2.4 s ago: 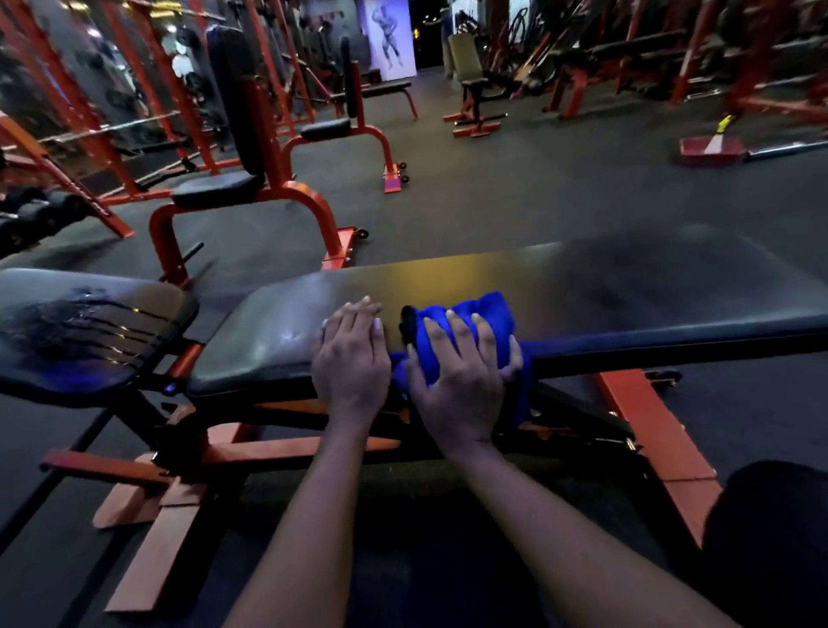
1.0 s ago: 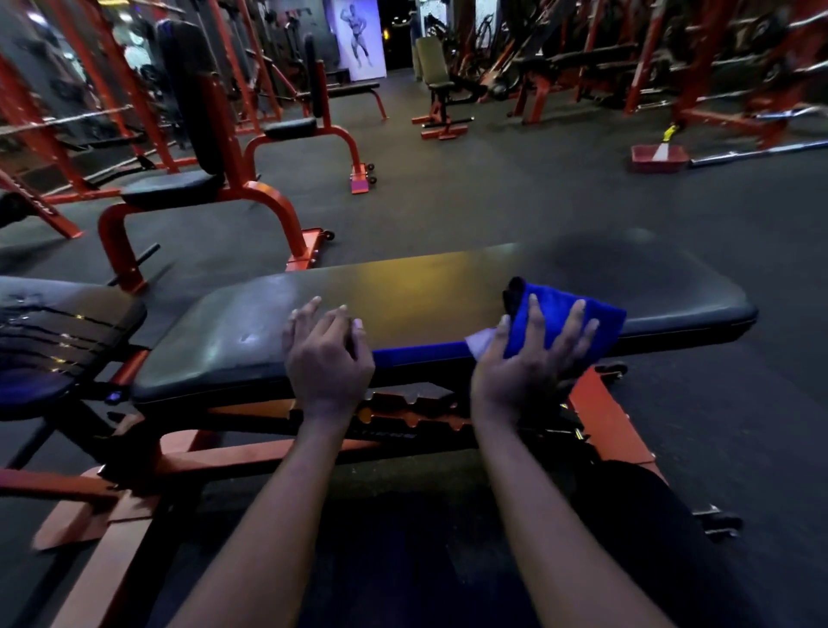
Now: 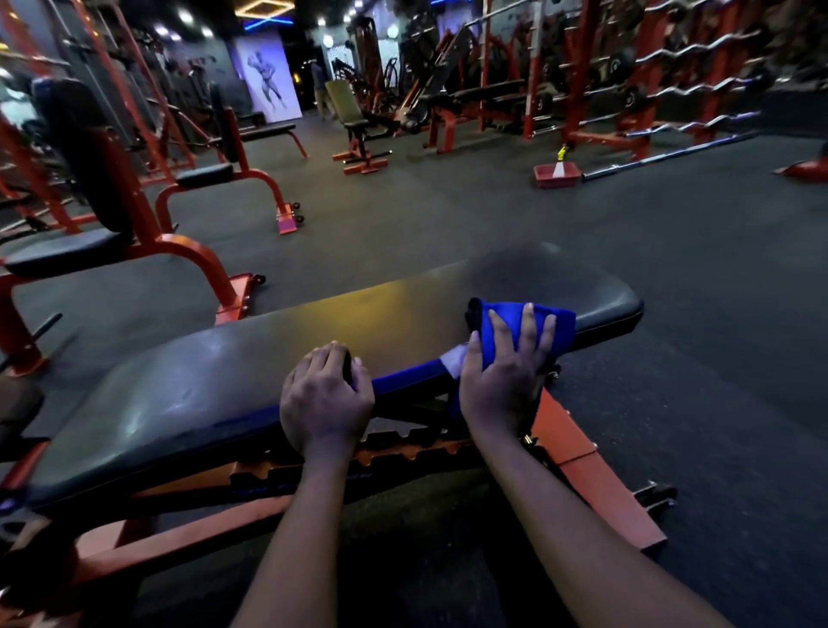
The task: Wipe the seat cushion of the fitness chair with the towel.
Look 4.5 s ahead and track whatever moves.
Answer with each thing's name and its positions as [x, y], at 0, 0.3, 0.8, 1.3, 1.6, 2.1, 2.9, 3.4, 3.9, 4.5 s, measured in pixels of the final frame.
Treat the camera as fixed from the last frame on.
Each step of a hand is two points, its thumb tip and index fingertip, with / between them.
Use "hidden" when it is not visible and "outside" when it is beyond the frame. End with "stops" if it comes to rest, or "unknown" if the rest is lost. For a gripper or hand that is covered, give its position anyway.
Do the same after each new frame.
blue towel with black trim: [517, 339] [560, 324] [616, 316] [622, 307] [617, 306] [607, 288] [586, 277] [583, 264] [545, 254] [526, 254]
left hand: [355, 364]/[345, 356] [356, 356]/[347, 363] [489, 307]/[472, 315] [485, 266]/[468, 273] [490, 251]/[469, 262] [482, 250]/[467, 261] [483, 249]/[472, 259] [483, 249]/[473, 258] [484, 247]/[472, 260] [442, 260]/[424, 272]
right hand: [473, 340]/[488, 318] [515, 313]/[536, 295] [603, 291]/[628, 279] [620, 274]/[622, 274] [604, 273]/[605, 265] [585, 259]/[579, 258] [562, 249]/[568, 257] [550, 242]/[548, 255] [517, 235]/[527, 248] [493, 244]/[495, 249]

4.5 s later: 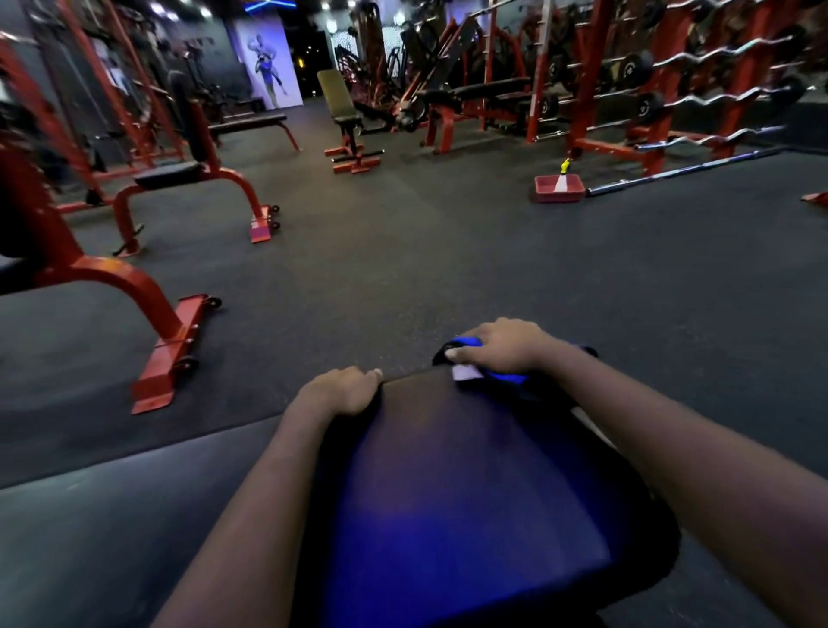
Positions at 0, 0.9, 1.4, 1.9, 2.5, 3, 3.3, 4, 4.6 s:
blue towel with black trim: [498, 368] [412, 383] [427, 377] [344, 309] [291, 336] [367, 354] [365, 386] [259, 411] [207, 426]
left hand: [375, 368]/[355, 375] [281, 393]/[275, 411] [271, 395]/[263, 406] [279, 307]/[277, 283] [253, 200]/[211, 229] [181, 329]/[174, 356] [172, 416]/[165, 443] [99, 446]/[84, 474] [21, 467]/[19, 491]
right hand: [449, 354]/[456, 350] [354, 380]/[357, 363] [368, 377]/[374, 376] [335, 258]/[310, 266] [309, 284]/[308, 288] [316, 358]/[309, 336] [331, 385]/[328, 376] [224, 417]/[227, 418] [174, 432]/[180, 427]

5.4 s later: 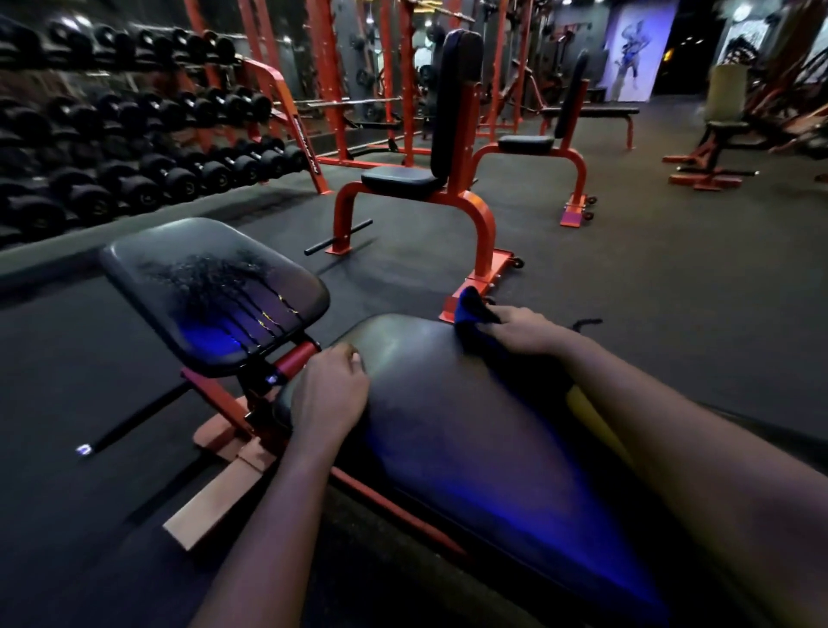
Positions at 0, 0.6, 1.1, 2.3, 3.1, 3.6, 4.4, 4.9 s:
blue towel with black trim: [498, 339] [453, 321] [425, 315] [347, 353] [382, 301] [287, 256] [170, 278] [188, 274]
left hand: [353, 353]/[352, 364] [322, 373]/[333, 359] [317, 376]/[328, 361] [196, 429]/[211, 424] [250, 347]/[263, 356] [124, 274]/[139, 278] [91, 254]/[113, 246] [90, 271]/[108, 247]
right hand: [475, 326]/[472, 314] [433, 310]/[429, 300] [407, 310]/[418, 312] [267, 399]/[250, 385] [356, 299]/[350, 291] [277, 212]/[282, 227] [106, 298]/[125, 261] [124, 292]/[116, 254]

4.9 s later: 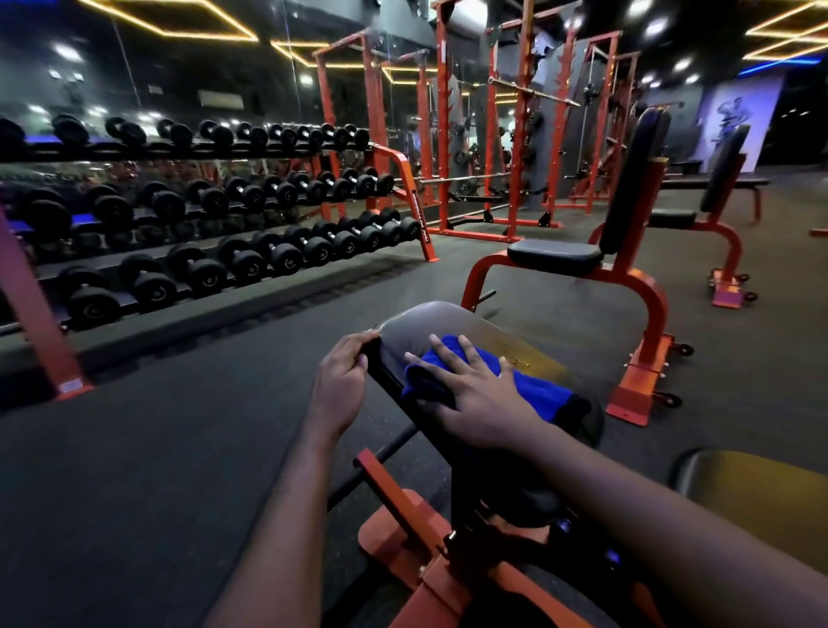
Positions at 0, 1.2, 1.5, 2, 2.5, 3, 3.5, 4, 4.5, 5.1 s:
blue towel with black trim: [492, 383] [491, 339] [472, 329] [540, 373] [564, 387] [564, 403] [545, 416] [555, 451] [561, 435] [514, 354]
left hand: [360, 364]/[379, 338] [361, 339]/[376, 333] [361, 340]/[377, 335] [384, 321]/[387, 315] [386, 322]/[389, 319] [385, 325]/[387, 315] stops
right hand: [417, 399]/[408, 351] [441, 304]/[448, 310] [413, 338]/[403, 305] [510, 337]/[512, 336] [519, 358]/[532, 342] [555, 362]/[574, 365] [513, 382]/[533, 355] [508, 407]/[529, 381] [520, 394]/[536, 368] [452, 334]/[455, 311]

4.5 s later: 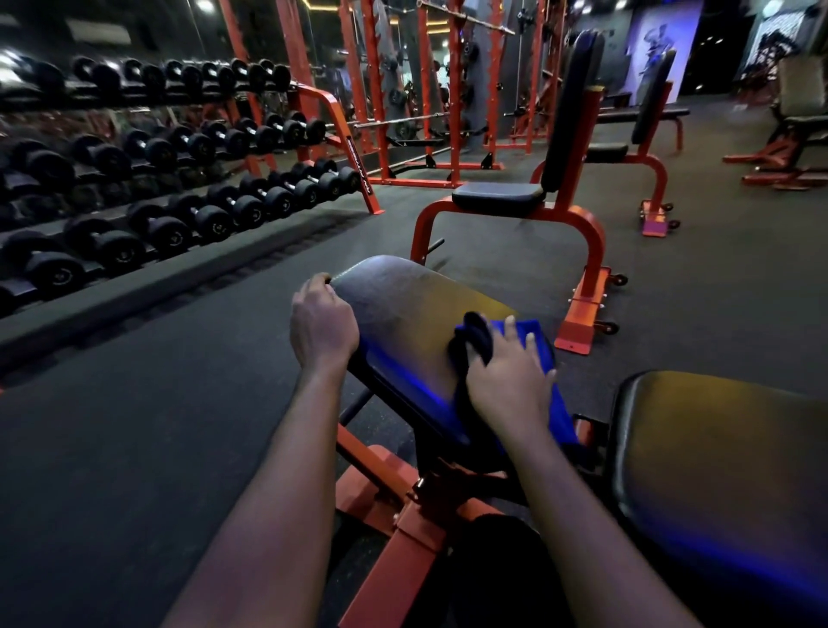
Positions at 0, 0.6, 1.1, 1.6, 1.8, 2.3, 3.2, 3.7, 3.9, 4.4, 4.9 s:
blue towel with black trim: [515, 378] [465, 302] [449, 286] [420, 282] [390, 270] [351, 287] [436, 324] [488, 344] [478, 391] [517, 360] [546, 345]
left hand: [321, 287]/[324, 275] [317, 285]/[323, 275] [315, 282]/[323, 276] [312, 297]/[322, 282] [310, 299]/[317, 282] [253, 312]/[265, 298] [306, 313]/[319, 299] [328, 318]/[323, 305] [332, 314]/[324, 308] [337, 305]/[319, 307] [340, 295]/[317, 291]
right hand: [473, 343]/[487, 315] [399, 288]/[400, 263] [385, 269]/[390, 255] [388, 299]/[389, 261] [356, 279]/[367, 248] [313, 306]/[313, 275] [403, 323]/[416, 294] [462, 322]/[488, 302] [438, 371]/[481, 340] [490, 349]/[538, 343] [537, 330]/[548, 355]

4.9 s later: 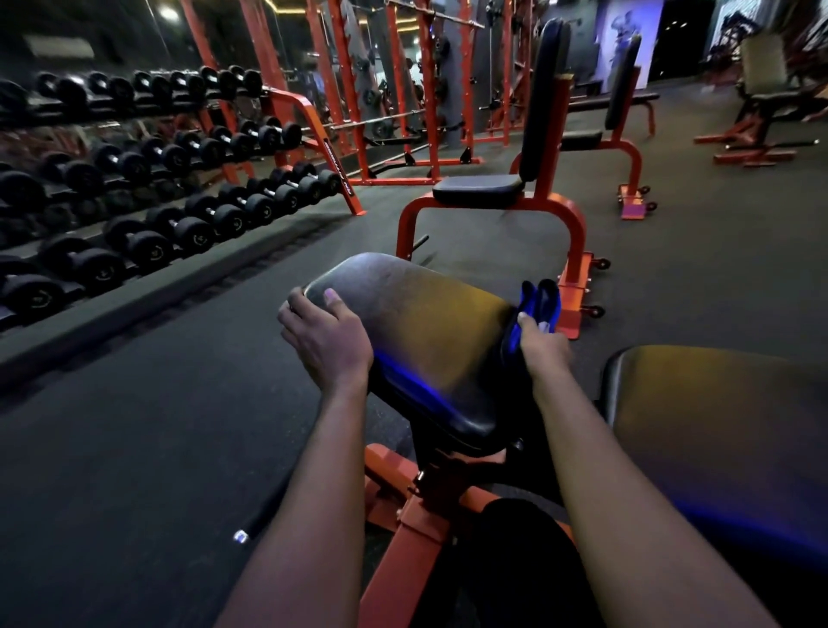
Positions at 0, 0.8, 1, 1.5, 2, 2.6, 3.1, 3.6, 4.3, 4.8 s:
blue towel with black trim: [533, 330] [503, 311] [477, 292] [454, 283] [448, 277] [361, 248] [324, 275] [317, 306] [351, 348] [400, 384]
left hand: [326, 295]/[303, 293] [325, 298]/[302, 293] [324, 298]/[302, 292] [321, 297]/[301, 291] [319, 296]/[297, 289] [314, 292]/[295, 288] [215, 316]/[237, 313] [201, 333]/[221, 332] [194, 346]/[221, 347] [224, 329]/[251, 328]
right hand: [524, 316]/[536, 340] [486, 278]/[516, 300] [458, 266]/[489, 282] [433, 261]/[461, 275] [429, 270]/[458, 290] [335, 253]/[350, 253] [294, 281]/[318, 286] [282, 339]/[280, 324] [317, 381]/[305, 365] [370, 415]/[336, 377]

